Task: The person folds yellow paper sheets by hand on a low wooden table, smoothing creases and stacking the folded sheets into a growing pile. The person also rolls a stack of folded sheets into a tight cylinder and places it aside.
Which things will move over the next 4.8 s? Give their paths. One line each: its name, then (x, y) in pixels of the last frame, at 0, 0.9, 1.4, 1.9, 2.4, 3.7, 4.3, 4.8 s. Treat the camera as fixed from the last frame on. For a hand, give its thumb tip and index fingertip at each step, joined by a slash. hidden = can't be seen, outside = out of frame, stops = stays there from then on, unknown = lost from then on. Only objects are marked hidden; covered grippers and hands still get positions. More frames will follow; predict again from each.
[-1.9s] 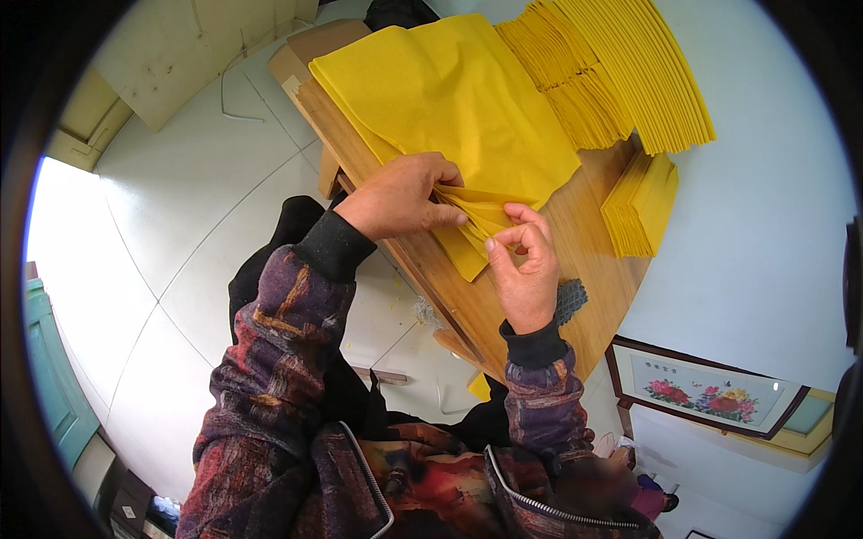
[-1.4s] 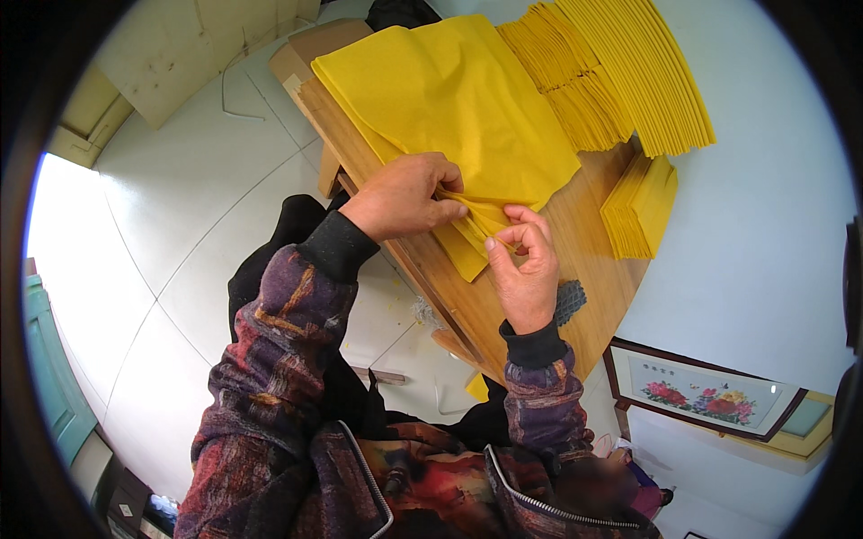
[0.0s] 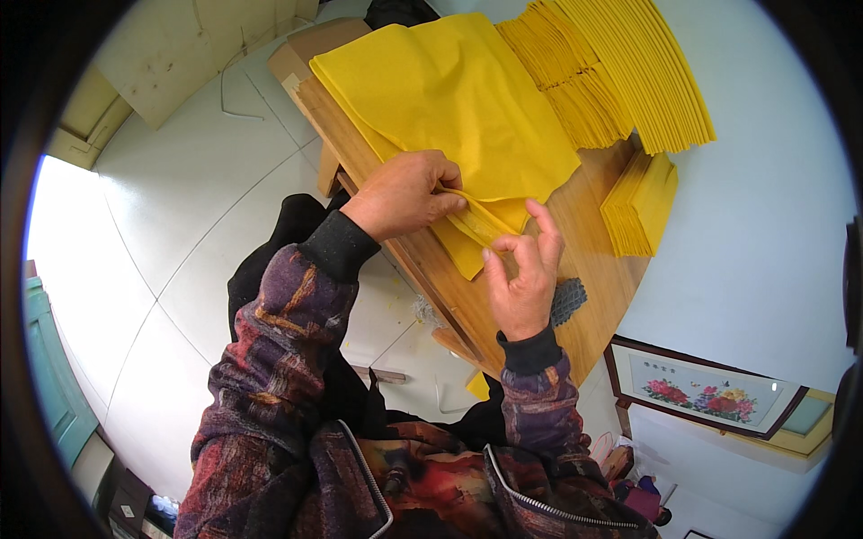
left hand: (458, 205)/(449, 192) (450, 198)/(449, 185) (454, 193)/(451, 183) (454, 192)/(450, 182) (455, 194)/(454, 184) (441, 200)/(447, 189) (439, 200)/(451, 189) (444, 193)/(453, 185)
right hand: (492, 254)/(502, 245) (534, 292)/(544, 282) (537, 301)/(546, 294) (463, 269)/(475, 250) (473, 260)/(479, 256) (504, 232)/(511, 232) (522, 225)/(526, 226) (496, 272)/(511, 257)

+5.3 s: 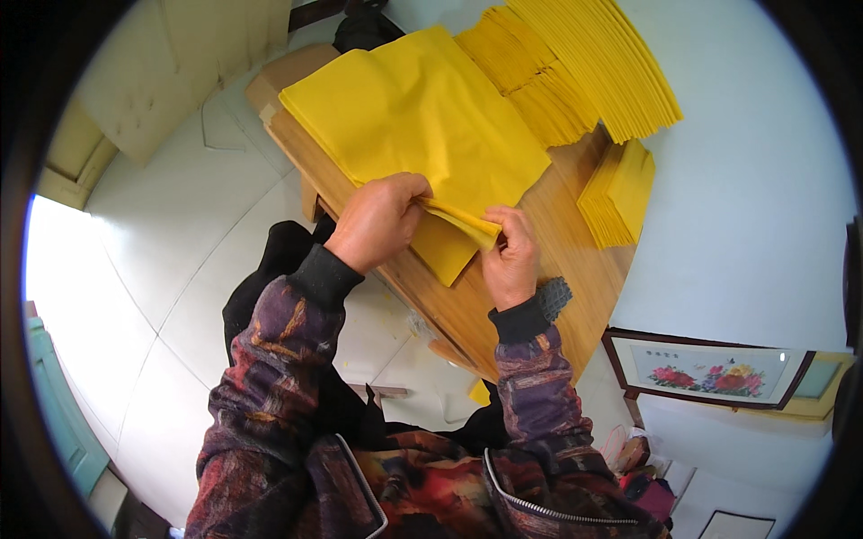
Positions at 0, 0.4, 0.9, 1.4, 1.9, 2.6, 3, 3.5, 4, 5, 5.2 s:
thin stack of yellow paper sheets: (421, 124) (451, 134) (456, 137) (445, 118) (523, 116) (512, 170) (497, 171) (499, 180) (548, 273) (518, 297) (521, 299)
small gray cloth: (553, 298) (553, 298) (553, 298) (542, 309) (614, 258) (625, 268) stops
left hand: (415, 207)/(423, 198) (392, 203)/(400, 168) (404, 222)/(424, 177) (383, 187)/(382, 175) (459, 120)/(462, 107) (465, 203)/(476, 188) (450, 206)/(463, 192) (449, 211)/(466, 195) (506, 332)/(538, 323) (431, 282)/(437, 248) (432, 275)/(438, 240)
right hand: (481, 231)/(485, 215) (455, 210)/(461, 197) (447, 206)/(448, 193) (502, 302)/(519, 284) (610, 253)/(617, 247) (476, 308)/(498, 263) (464, 334)/(493, 291) (518, 271)/(540, 247) (570, 320)/(539, 289) (565, 328)/(564, 320) (558, 344)/(570, 333)

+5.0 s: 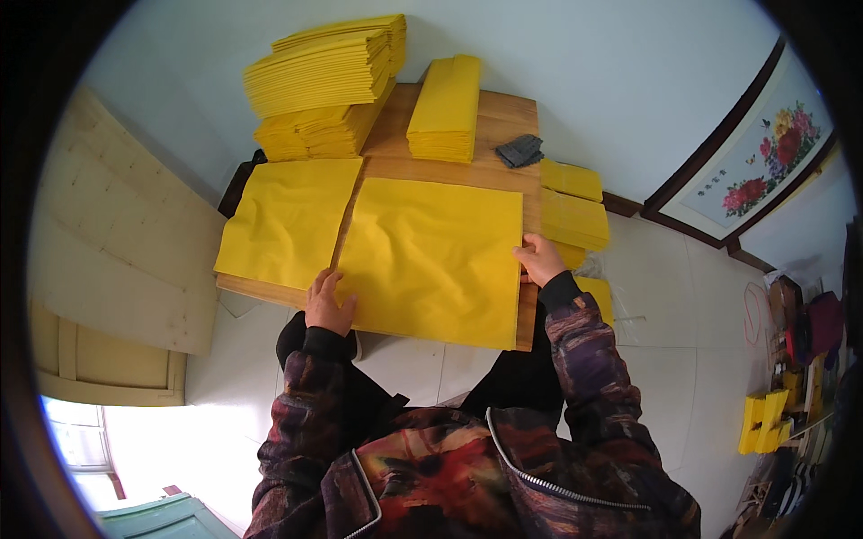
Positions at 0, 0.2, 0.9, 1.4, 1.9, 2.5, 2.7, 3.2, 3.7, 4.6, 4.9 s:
left hand: (351, 298)/(338, 275) (352, 293)/(340, 270) (358, 265)/(349, 249) (353, 249)/(342, 236) (361, 234)/(349, 223) (420, 273)/(420, 245) (438, 291)/(437, 257) (437, 253)/(424, 222) (357, 235)/(351, 219) (366, 244)/(356, 222) (377, 260)/(365, 237)
right hand: (513, 246)/(521, 240) (517, 265)/(531, 246) (521, 275)/(529, 261) (516, 266)/(525, 262) (513, 248)/(524, 245) (482, 261)/(490, 234) (465, 277)/(469, 242) (451, 279)/(450, 246) (531, 239)/(536, 227) (516, 290)/(527, 232) (526, 335)/(508, 265)

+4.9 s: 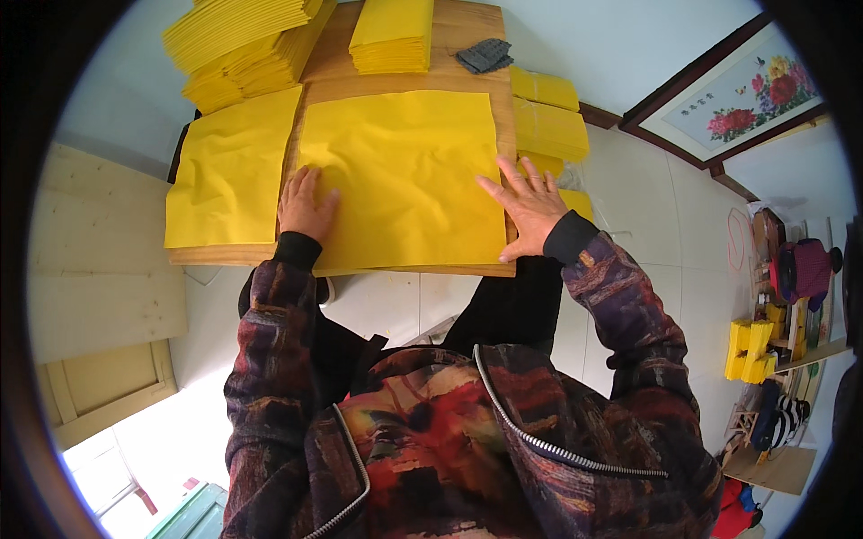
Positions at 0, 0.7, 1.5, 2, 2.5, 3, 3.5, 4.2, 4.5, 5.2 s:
left hand: (331, 193)/(315, 170) (329, 201)/(314, 175) (326, 200)/(311, 175) (328, 207)/(312, 179) (346, 202)/(335, 165) (479, 162)/(486, 104) (474, 164)/(486, 101) (473, 153)/(483, 96) (476, 297)/(485, 254) (462, 313)/(503, 260)
right hand: (507, 257)/(480, 180) (505, 264)/(468, 185) (507, 263)/(468, 184) (509, 266)/(468, 186) (506, 269)/(466, 189) (506, 272)/(463, 190) (503, 274)/(462, 191) (505, 269)/(464, 189) (508, 262)/(471, 182) (502, 252)/(468, 174)

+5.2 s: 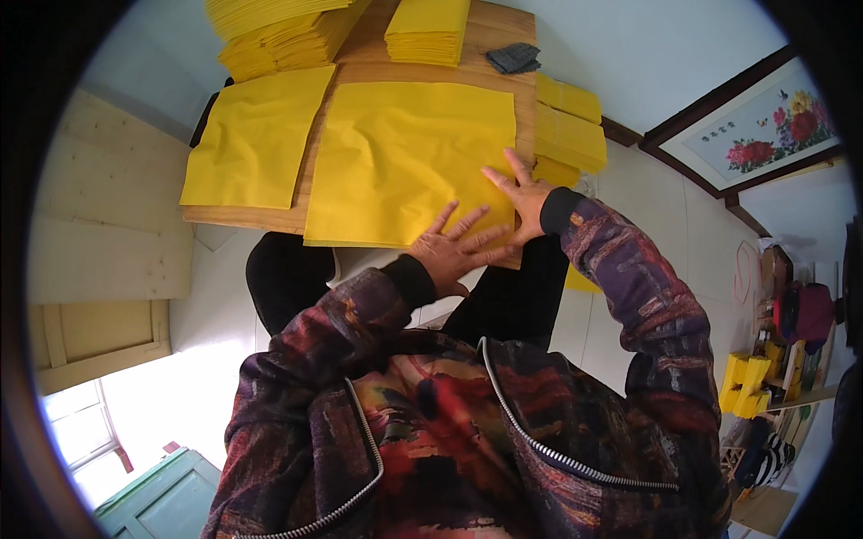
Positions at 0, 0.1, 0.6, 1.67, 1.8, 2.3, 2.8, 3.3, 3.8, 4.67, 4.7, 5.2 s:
left hand: (464, 301)/(509, 253) (455, 293)/(503, 244) (338, 258)/(305, 224) (305, 223)/(295, 188) (301, 213)/(295, 179) (390, 235)/(335, 188) (372, 231)/(313, 199) (375, 234)/(314, 198) (377, 237)/(316, 198) (385, 233)/(325, 198) stops
right hand: (510, 248)/(485, 168) (510, 249)/(484, 169) (519, 251)/(490, 169) (507, 252)/(485, 169) (501, 255)/(484, 170) (496, 254)/(485, 172) (491, 256)/(482, 172) (489, 258)/(479, 173) (489, 257)/(479, 172) stops

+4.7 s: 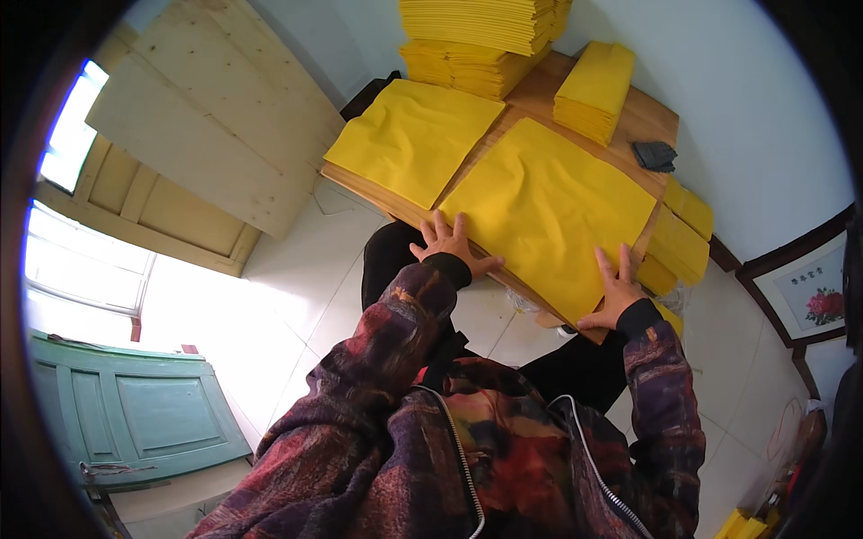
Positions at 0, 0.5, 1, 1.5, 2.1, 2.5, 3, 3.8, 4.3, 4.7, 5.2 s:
thin stack of yellow paper sheets: (550, 209) (551, 210) (549, 212) (551, 213) (550, 212) (555, 213) (544, 228) stops
left hand: (500, 268)/(459, 216) (498, 263)/(456, 215) (498, 271)/(453, 212) (498, 271)/(452, 213) (498, 269)/(459, 213) (480, 270)/(491, 220) (461, 269)/(478, 255) (441, 252)/(449, 245) (479, 287)/(495, 277) (509, 296)/(518, 273) (508, 293)/(517, 271)
right hand: (584, 325)/(601, 248) (583, 326)/(601, 249) (578, 324)/(597, 247) (578, 326)/(597, 248) (579, 327)/(599, 250) (581, 313)/(610, 257) (573, 329)/(587, 298) (598, 320)/(599, 308) (561, 330)/(563, 321) (572, 301)/(569, 299) (529, 306)/(548, 294)

